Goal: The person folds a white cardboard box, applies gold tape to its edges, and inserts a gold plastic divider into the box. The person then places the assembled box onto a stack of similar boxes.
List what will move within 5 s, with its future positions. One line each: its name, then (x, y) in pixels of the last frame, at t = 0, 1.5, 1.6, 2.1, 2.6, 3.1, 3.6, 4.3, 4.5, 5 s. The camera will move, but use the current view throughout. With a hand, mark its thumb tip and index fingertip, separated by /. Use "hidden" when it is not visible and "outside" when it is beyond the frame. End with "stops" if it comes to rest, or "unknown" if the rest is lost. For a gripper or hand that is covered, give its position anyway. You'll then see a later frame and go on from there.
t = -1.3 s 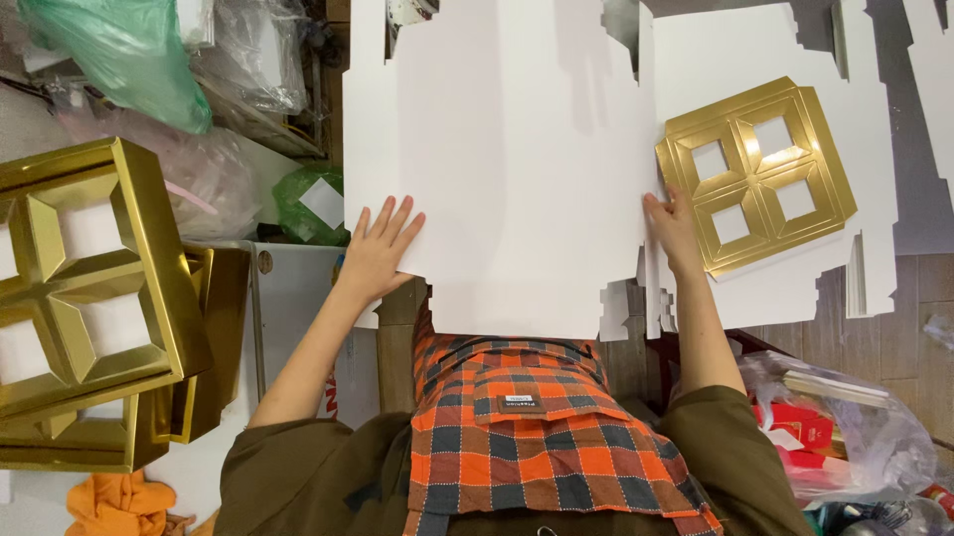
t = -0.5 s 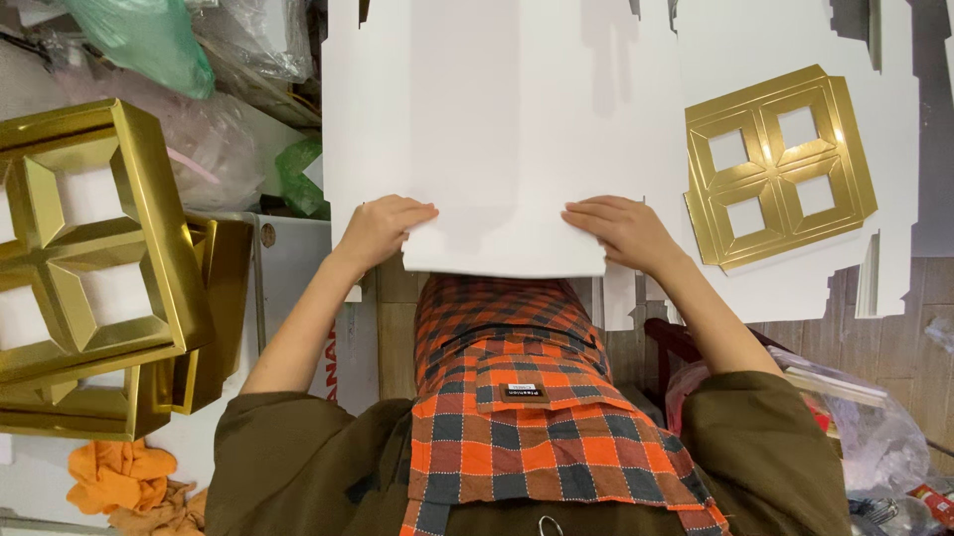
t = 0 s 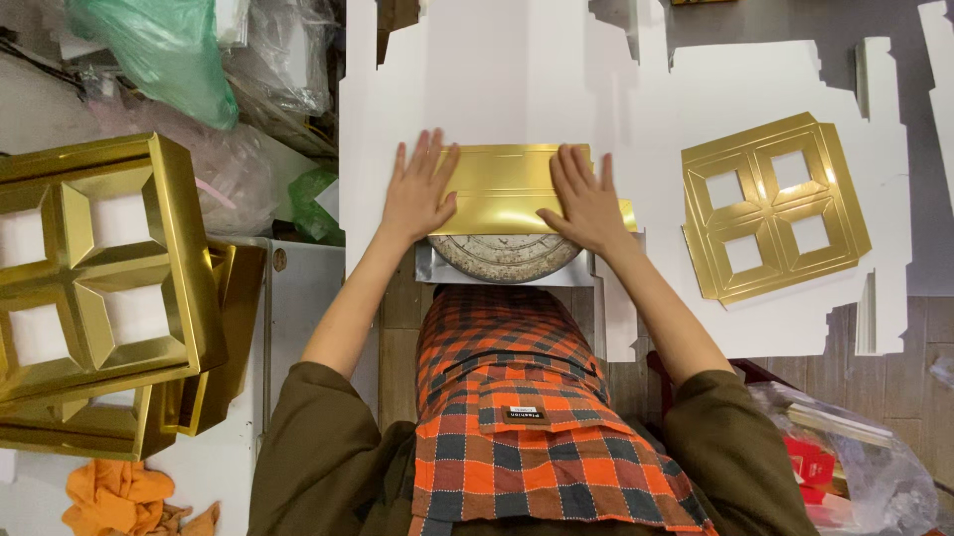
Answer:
white and gold cardboard box blank: (504, 82) (499, 113) (499, 113) (503, 112) (499, 123) (492, 125) (508, 124) (508, 128) (507, 124) (512, 99)
left hand: (457, 194)/(454, 140) (490, 268)/(486, 224) (489, 268)/(484, 224) (496, 270)/(487, 231) (495, 270)/(490, 224) (499, 267)/(494, 237) (492, 261)/(502, 244) (489, 278)/(490, 256) (489, 262)/(489, 244) (491, 241)/(475, 206)
right hand: (539, 213)/(566, 147) (527, 270)/(534, 226) (528, 266)/(535, 228) (531, 272)/(538, 229) (535, 256)/(539, 219) (541, 232)/(541, 226) (541, 279)/(547, 240) (551, 274)/(548, 253) (551, 257)/(550, 236) (542, 235)/(570, 203)

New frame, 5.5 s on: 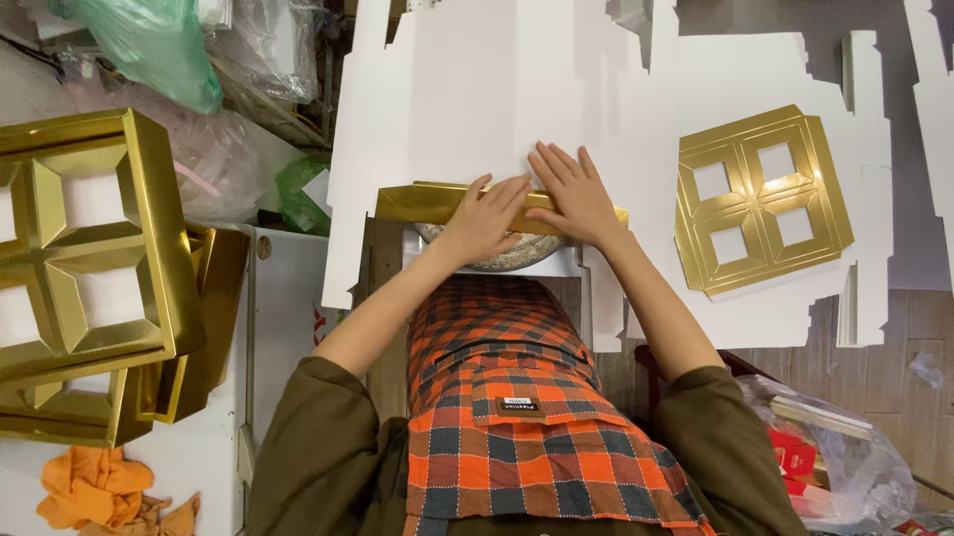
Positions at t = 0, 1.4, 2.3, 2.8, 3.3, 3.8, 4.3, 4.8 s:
white and gold cardboard box blank: (504, 92) (668, 175) (596, 131) (563, 119) (546, 91) (540, 92) (534, 104) (540, 110)
left hand: (519, 237)/(526, 187) (400, 20)/outside (494, 220)/(520, 199) (468, 206)/(483, 191) (490, 210)/(520, 133) (496, 219)/(520, 147) (501, 216)/(506, 202) (497, 218)/(507, 201)
right hand: (528, 209)/(532, 153) (730, 319)/(708, 330) (667, 305)/(678, 279) (626, 222)/(631, 213) (568, 233)/(582, 144) (565, 222)/(576, 145) (581, 209)/(576, 206) (564, 236)/(580, 191)

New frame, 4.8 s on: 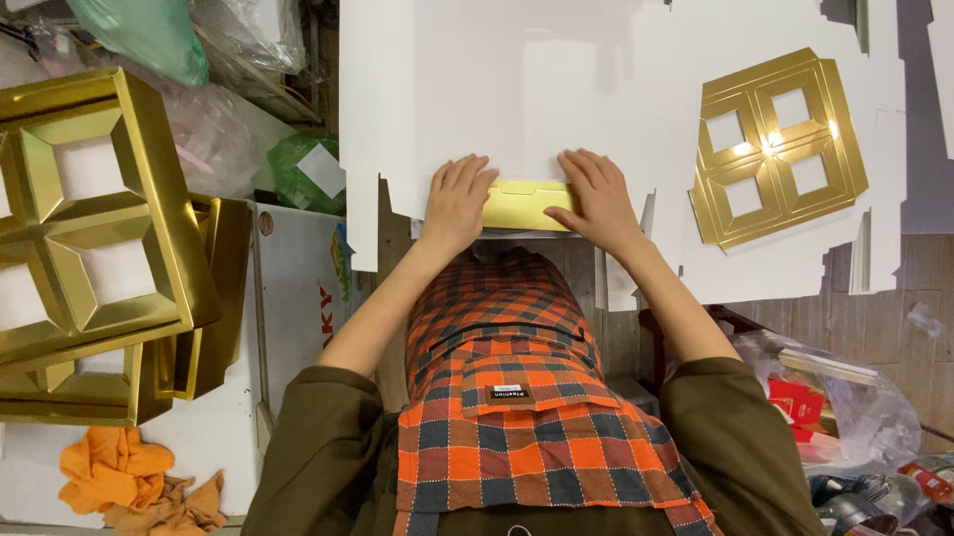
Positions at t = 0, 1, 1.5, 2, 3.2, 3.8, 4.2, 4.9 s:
white and gold cardboard box blank: (519, 74) (518, 90) (523, 84) (525, 79) (519, 74) (527, 74) (532, 75) (558, 92)
left hand: (480, 194)/(490, 176) (496, 238)/(494, 211) (499, 217)/(498, 200) (483, 198)/(480, 197) (514, 172)/(518, 118) (507, 239)/(504, 206) (454, 162)/(439, 125) (465, 239)/(448, 157)
right hand: (550, 210)/(565, 161) (541, 244)/(552, 213) (560, 214)/(558, 200) (564, 204)/(570, 205) (531, 167)/(537, 109) (548, 259)/(539, 227) (574, 265)/(573, 259) (661, 200)/(716, 181)

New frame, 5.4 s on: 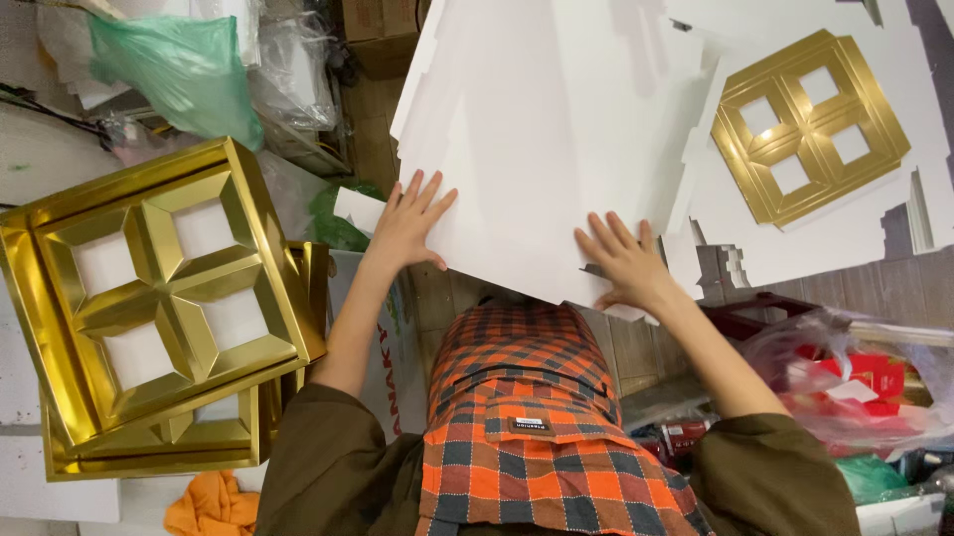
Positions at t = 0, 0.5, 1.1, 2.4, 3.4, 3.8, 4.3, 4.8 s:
white and gold cardboard box blank: (549, 127) (537, 133) (514, 111) (510, 99) (504, 103) (508, 97) (509, 95) (522, 106)
left hand: (443, 269)/(452, 189) (466, 282)/(467, 229) (434, 253)/(410, 236) (522, 236)/(529, 160) (519, 179)/(493, 130) (523, 177)/(492, 133) (499, 231)/(491, 158) (521, 232)/(504, 186)
right hand: (592, 316)/(576, 226) (628, 284)/(604, 212) (613, 207)/(612, 192) (602, 148)/(611, 141) (528, 192)/(528, 131) (522, 199)/(532, 139) (521, 216)/(528, 157) (543, 238)/(542, 194)

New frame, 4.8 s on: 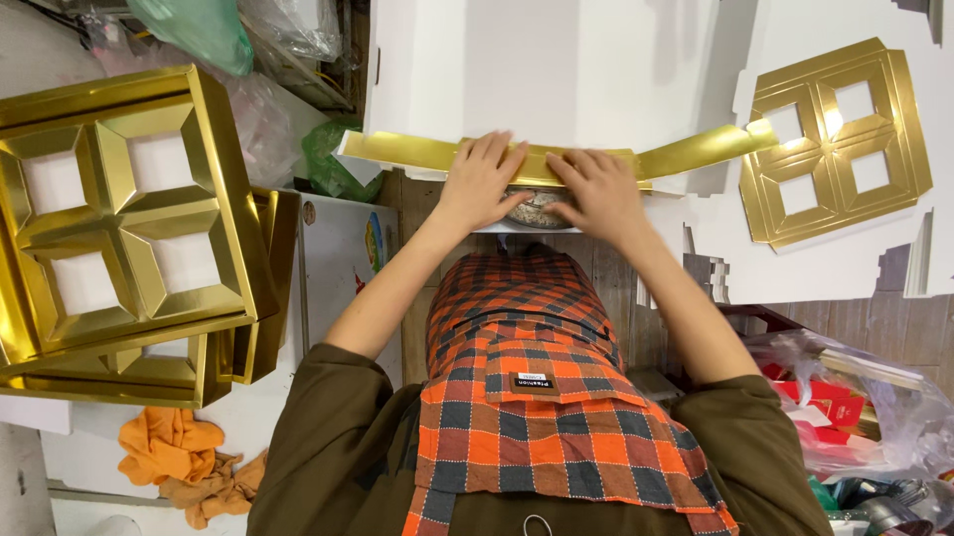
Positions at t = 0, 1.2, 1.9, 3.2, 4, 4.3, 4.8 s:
white and gold cardboard box blank: (549, 63) (561, 84) (553, 65) (551, 68) (567, 50) (564, 55) (563, 43)
left hand: (525, 195)/(516, 145) (539, 223)/(525, 191) (532, 219)/(527, 159) (521, 214)/(522, 198) (543, 168)/(527, 162) (547, 160)/(532, 127) (535, 125)/(529, 74)
right hand: (546, 204)/(554, 158) (579, 225)/(600, 192) (578, 213)/(600, 155) (575, 215)/(590, 184) (572, 188)/(586, 160) (572, 163)/(593, 133) (558, 137)/(579, 81)

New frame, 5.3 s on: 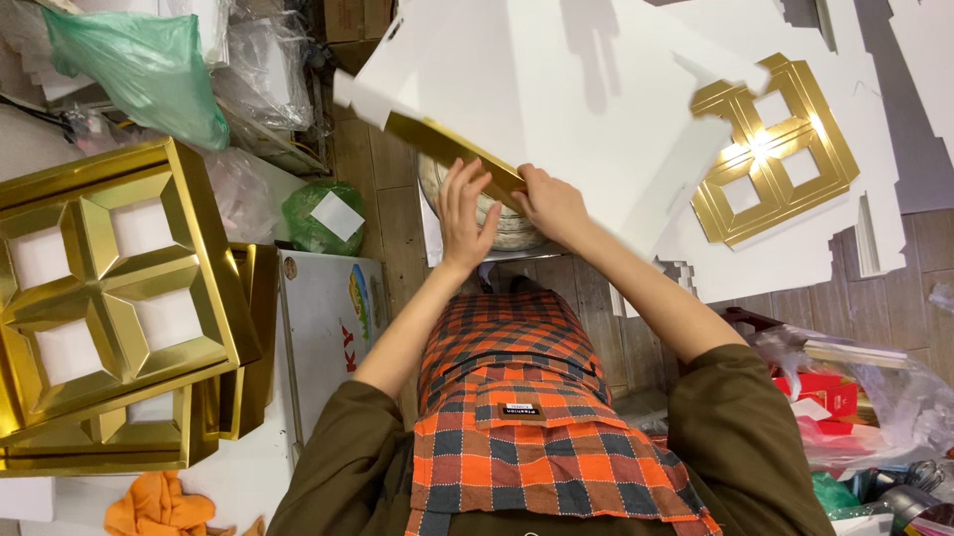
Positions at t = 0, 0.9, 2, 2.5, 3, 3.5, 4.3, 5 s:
white and gold cardboard box blank: (552, 104) (585, 170) (548, 137) (542, 122) (534, 107) (502, 102) (503, 107) (498, 119)
left hand: (498, 203)/(485, 176) (589, 324)/(573, 244) (499, 280)/(526, 208) (489, 171)/(466, 172) (466, 172)/(454, 148) (506, 175)/(489, 124) (508, 222)/(505, 154) (512, 231)/(497, 173)
right hand: (512, 195)/(523, 176) (492, 109)/(500, 88) (585, 269)/(578, 215) (619, 191)/(618, 184) (594, 150)/(602, 149) (529, 190)/(523, 126) (545, 217)/(526, 150) (545, 225)/(541, 164)

